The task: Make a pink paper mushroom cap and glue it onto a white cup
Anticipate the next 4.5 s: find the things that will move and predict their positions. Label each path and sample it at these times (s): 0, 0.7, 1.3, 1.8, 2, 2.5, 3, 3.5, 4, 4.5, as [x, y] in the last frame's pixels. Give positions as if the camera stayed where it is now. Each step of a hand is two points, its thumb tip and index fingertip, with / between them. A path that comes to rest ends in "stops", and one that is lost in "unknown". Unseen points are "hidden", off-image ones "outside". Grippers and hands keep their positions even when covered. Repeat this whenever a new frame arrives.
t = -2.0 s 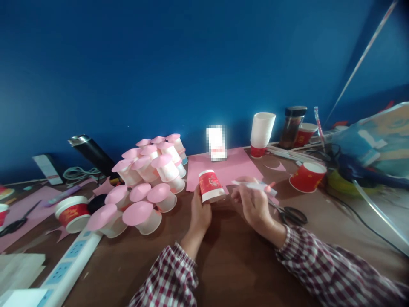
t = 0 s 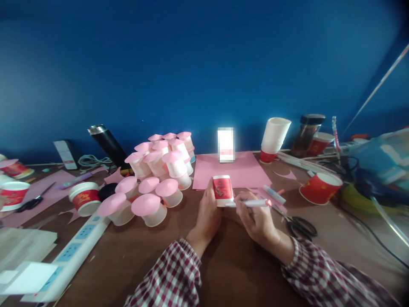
white marker with pink end: [251, 204] [251, 200] [250, 200] [251, 198] [252, 198] [251, 196] [253, 194] [251, 194] [253, 194] [256, 192]
right hand: [239, 201]/[236, 205] [239, 199]/[236, 203] [240, 198]/[237, 202] [239, 196]/[238, 203] [240, 195]/[239, 201] [241, 194]/[240, 202] [244, 191]/[242, 200] [242, 193]/[242, 202] [245, 192]/[245, 202] [248, 189]/[247, 200]

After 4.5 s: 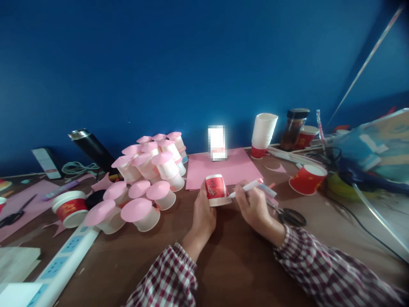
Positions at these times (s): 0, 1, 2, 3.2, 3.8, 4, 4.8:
red and white paper cup: [217, 189] [216, 190] [210, 186] [222, 193] [224, 189] [223, 189] [208, 185]
white marker with pink end: [247, 188] [247, 187] [251, 183] [238, 190] [242, 188] [242, 188] [237, 193]
left hand: [212, 201]/[208, 179] [212, 198]/[213, 180] [208, 192]/[205, 177] [222, 203]/[211, 178] [222, 202]/[206, 179] [218, 201]/[207, 180] [207, 194]/[208, 186]
right hand: [239, 185]/[238, 196] [238, 185]/[239, 195] [245, 180]/[241, 189] [227, 191]/[229, 177] [230, 187]/[232, 175] [230, 187]/[233, 175] [225, 194]/[227, 179]

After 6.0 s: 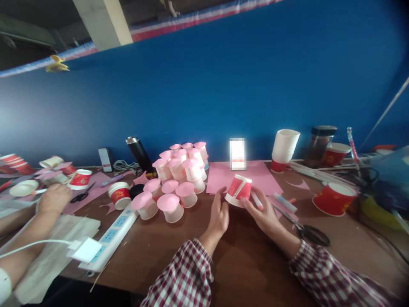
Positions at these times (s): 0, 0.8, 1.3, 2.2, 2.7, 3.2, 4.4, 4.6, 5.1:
red and white paper cup: [239, 191] [237, 193] [234, 189] [232, 189] [230, 187] [229, 190] [237, 195] stops
left hand: [228, 200]/[228, 188] [236, 196]/[233, 189] [227, 192]/[230, 189] [220, 188]/[236, 188] [219, 187]/[235, 188] [220, 189]/[235, 190] [225, 191]/[238, 191] [226, 190]/[238, 191] [222, 190]/[233, 190]

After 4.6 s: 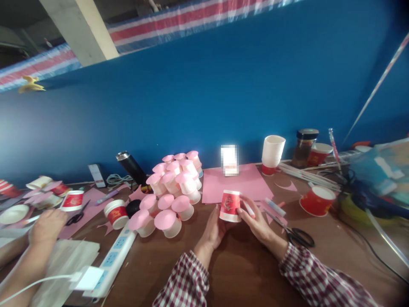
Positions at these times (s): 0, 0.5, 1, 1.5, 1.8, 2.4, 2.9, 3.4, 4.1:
red and white paper cup: [231, 206] [231, 205] [229, 204] [226, 201] [223, 201] [224, 202] [220, 202] [218, 206] [221, 202]
left hand: [219, 204]/[231, 202] [216, 204]/[226, 202] [229, 211]/[222, 200] [218, 205]/[219, 199] [220, 205]/[226, 201] [214, 203]/[224, 201] [211, 203]/[225, 201] [209, 203]/[225, 204] [216, 201]/[223, 199]

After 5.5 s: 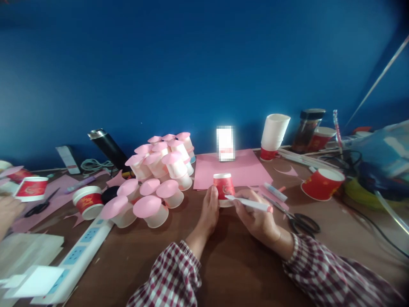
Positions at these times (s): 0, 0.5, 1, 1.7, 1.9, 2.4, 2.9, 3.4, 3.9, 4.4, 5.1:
white marker with pink end: [250, 203] [251, 200] [255, 197] [259, 194] [261, 191] [265, 189] [266, 192] [267, 197] [260, 204] [258, 200] [259, 198]
left hand: [220, 191]/[219, 189] [219, 187]/[226, 189] [219, 187]/[227, 187] [220, 188]/[227, 189] [221, 190]/[226, 188] [211, 187]/[222, 186] [210, 185]/[224, 185] [209, 184]/[226, 186] [209, 184]/[223, 187] [213, 186]/[227, 187] [215, 186]/[229, 186]
right hand: [237, 201]/[235, 201] [239, 196]/[237, 196] [242, 192]/[240, 194] [246, 189]/[244, 190] [248, 187]/[246, 189] [251, 187]/[250, 188] [251, 188]/[250, 186] [251, 192]/[250, 188] [248, 199]/[243, 196] [243, 196]/[241, 190] [244, 194]/[243, 190]

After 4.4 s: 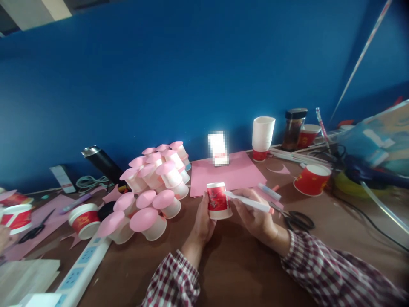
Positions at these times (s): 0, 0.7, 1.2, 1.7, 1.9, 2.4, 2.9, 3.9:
white marker with pink end: [251, 203] [251, 200] [251, 201] [251, 199] [252, 199] [252, 199] [251, 199] [243, 207]
right hand: [236, 200]/[233, 194] [236, 198]/[235, 194] [236, 199]/[234, 195] [237, 197]/[235, 196] [237, 195]/[237, 195] [237, 197]/[236, 196] [237, 196]/[236, 195] [234, 203]/[227, 202]

